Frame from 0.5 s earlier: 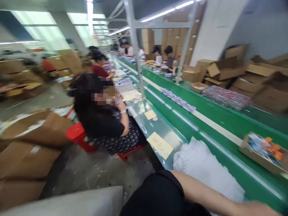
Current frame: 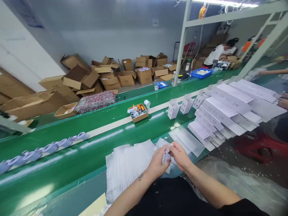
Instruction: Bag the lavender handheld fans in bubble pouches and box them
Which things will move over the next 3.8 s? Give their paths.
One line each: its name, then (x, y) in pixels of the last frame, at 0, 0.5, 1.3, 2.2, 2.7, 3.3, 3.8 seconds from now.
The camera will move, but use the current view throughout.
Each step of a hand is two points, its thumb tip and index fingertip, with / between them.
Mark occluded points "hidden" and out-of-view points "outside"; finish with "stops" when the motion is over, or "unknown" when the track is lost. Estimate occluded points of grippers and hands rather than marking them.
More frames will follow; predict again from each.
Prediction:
lavender handheld fan: (166, 155) (169, 149) (162, 136) (162, 132) (157, 113) (163, 113) (163, 113)
clear bubble pouch: (166, 157) (170, 150) (162, 136) (162, 132) (157, 113) (163, 113) (163, 113)
white product box: (200, 136) (200, 133) (171, 151) (164, 135) (158, 114) (163, 114) (163, 114)
clear bubble pouch: (191, 142) (191, 142) (191, 142) (193, 147) (190, 144) (187, 134) (163, 145)
clear bubble pouch: (170, 151) (170, 151) (170, 151) (170, 151) (170, 151) (171, 151) (157, 153)
left hand: (171, 163)/(170, 149) (163, 144)/(161, 145) (154, 131)/(152, 131) (162, 139)/(161, 139) (160, 117)/(159, 116) (168, 147)/(168, 149) (170, 170)/(170, 152)
right hand: (167, 145)/(170, 150) (200, 134)/(199, 135) (168, 148)/(167, 143) (184, 152)/(182, 146) (183, 155)/(181, 147) (190, 137)/(190, 134) (164, 157)/(162, 153)

